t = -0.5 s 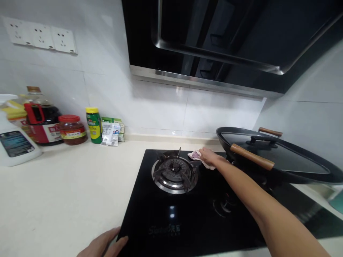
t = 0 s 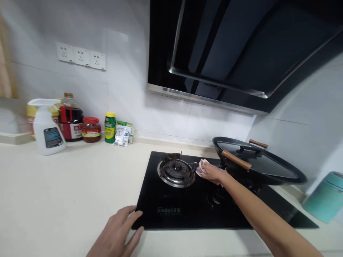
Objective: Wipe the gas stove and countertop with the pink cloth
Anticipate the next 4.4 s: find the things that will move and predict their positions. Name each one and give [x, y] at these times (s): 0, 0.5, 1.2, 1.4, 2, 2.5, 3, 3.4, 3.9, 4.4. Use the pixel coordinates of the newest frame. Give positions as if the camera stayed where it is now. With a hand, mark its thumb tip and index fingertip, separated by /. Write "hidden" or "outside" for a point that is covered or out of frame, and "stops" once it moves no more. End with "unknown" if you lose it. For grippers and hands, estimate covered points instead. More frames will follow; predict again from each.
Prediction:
pink cloth: [203, 169] [205, 186] [192, 215] [190, 211] [141, 229] [203, 238] [250, 247] [145, 246] [188, 255] outside
left hand: [140, 229]/[141, 213] [139, 226]/[143, 214] [139, 225]/[143, 214] [139, 225]/[142, 216] [129, 206]/[132, 202] [135, 220]/[136, 211] [140, 218]/[140, 211] [130, 207]/[136, 206] [129, 210]/[134, 207] [120, 204]/[134, 198]
right hand: [201, 176]/[200, 170] [194, 199]/[195, 195] [196, 214]/[196, 202] [186, 201]/[192, 189] [118, 247]/[123, 218] [204, 234]/[195, 215] [244, 228]/[251, 228] outside/[127, 243] [188, 250]/[191, 240] [147, 256]/[155, 242]

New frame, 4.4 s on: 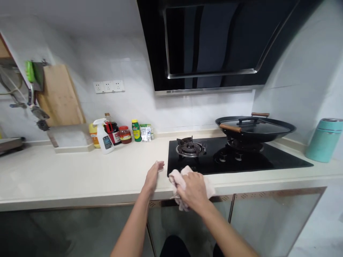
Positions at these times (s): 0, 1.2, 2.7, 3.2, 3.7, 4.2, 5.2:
pink cloth: [185, 186] [193, 175] [228, 175] [263, 170] [226, 176] [241, 180] [265, 185]
left hand: [157, 160]/[164, 163] [158, 162]/[164, 166] [158, 161]/[162, 165] [159, 160]/[163, 165] [163, 161]/[165, 167] [163, 162]/[164, 167] [166, 164]/[168, 170]
right hand: [178, 185]/[182, 181] [196, 161]/[193, 160] [219, 170]/[220, 172] [257, 161]/[257, 163] [222, 180]/[218, 172] [229, 172]/[229, 172] [255, 176]/[252, 176]

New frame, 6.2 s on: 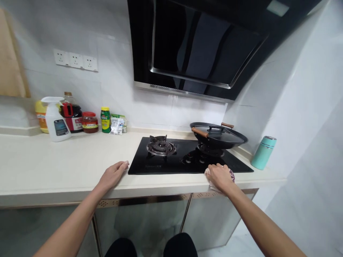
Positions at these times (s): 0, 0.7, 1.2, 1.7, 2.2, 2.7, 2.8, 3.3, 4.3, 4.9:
pink cloth: [217, 179] [192, 182] [172, 181] [226, 182] [193, 183] [158, 182] [153, 180] [140, 188] [150, 173] [150, 173]
left hand: [129, 162]/[130, 168] [132, 163]/[134, 168] [130, 163]/[130, 168] [129, 162]/[130, 167] [129, 163]/[132, 170] [127, 162]/[132, 170] [127, 162]/[132, 169] [118, 161]/[129, 166] [121, 163]/[128, 168] [167, 171]/[161, 162]
right hand: [210, 172]/[212, 172] [181, 173]/[183, 175] [160, 174]/[163, 174] [216, 171]/[218, 175] [181, 173]/[185, 177] [141, 175]/[146, 177] [134, 176]/[138, 177] [133, 180]/[129, 178] [159, 160]/[161, 159] [170, 168]/[166, 165]

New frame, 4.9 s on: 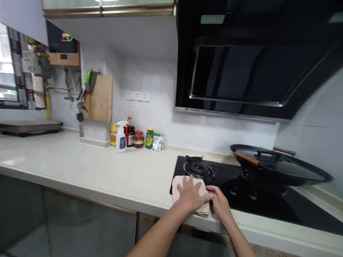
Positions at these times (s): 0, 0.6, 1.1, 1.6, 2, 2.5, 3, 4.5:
pink cloth: [191, 195] [162, 183] [121, 194] [197, 221] [167, 215] [93, 198] [114, 199] [106, 195]
left hand: [211, 196]/[201, 184] [168, 181]/[162, 175] [123, 188]/[119, 186] [209, 246]/[209, 215] [168, 230]/[169, 214] [88, 210]/[99, 187] [117, 209]/[126, 192] [104, 201]/[115, 187]
right hand: [212, 193]/[206, 188] [208, 218]/[204, 208] [212, 229]/[209, 213] [216, 231]/[214, 213] [217, 237]/[214, 215] [212, 228]/[211, 213] [207, 222]/[209, 212] [210, 224]/[210, 213]

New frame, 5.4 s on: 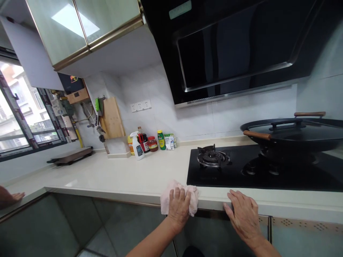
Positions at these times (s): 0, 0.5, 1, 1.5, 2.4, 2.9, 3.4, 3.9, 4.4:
pink cloth: [180, 198] [207, 202] [204, 201] [210, 202] [259, 203] outside [225, 200] [313, 203] [303, 208]
left hand: [187, 204]/[188, 192] [218, 204]/[219, 196] [228, 209]/[226, 197] [175, 181]/[176, 181] [173, 180]/[173, 182] [175, 179]/[175, 181] [175, 177]/[175, 180] stops
right hand: [226, 204]/[227, 195] [232, 206]/[228, 196] [214, 208]/[214, 196] [201, 204]/[196, 192] [254, 210]/[241, 196] outside [209, 199]/[205, 191] [304, 216]/[286, 193] [286, 210]/[272, 190]

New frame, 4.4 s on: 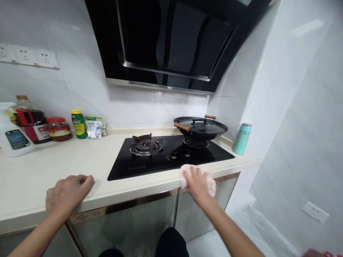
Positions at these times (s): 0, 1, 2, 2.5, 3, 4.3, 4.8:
pink cloth: [197, 181] [217, 159] [117, 195] [161, 186] [163, 183] [177, 184] [105, 201]
left hand: [90, 179]/[87, 184] [86, 181]/[87, 186] [84, 184]/[87, 188] stops
right hand: [189, 185]/[184, 173] [212, 152]/[216, 145] [109, 199]/[109, 189] [163, 188]/[161, 180] [160, 188]/[163, 179] [176, 193]/[173, 180] [106, 213]/[109, 199]

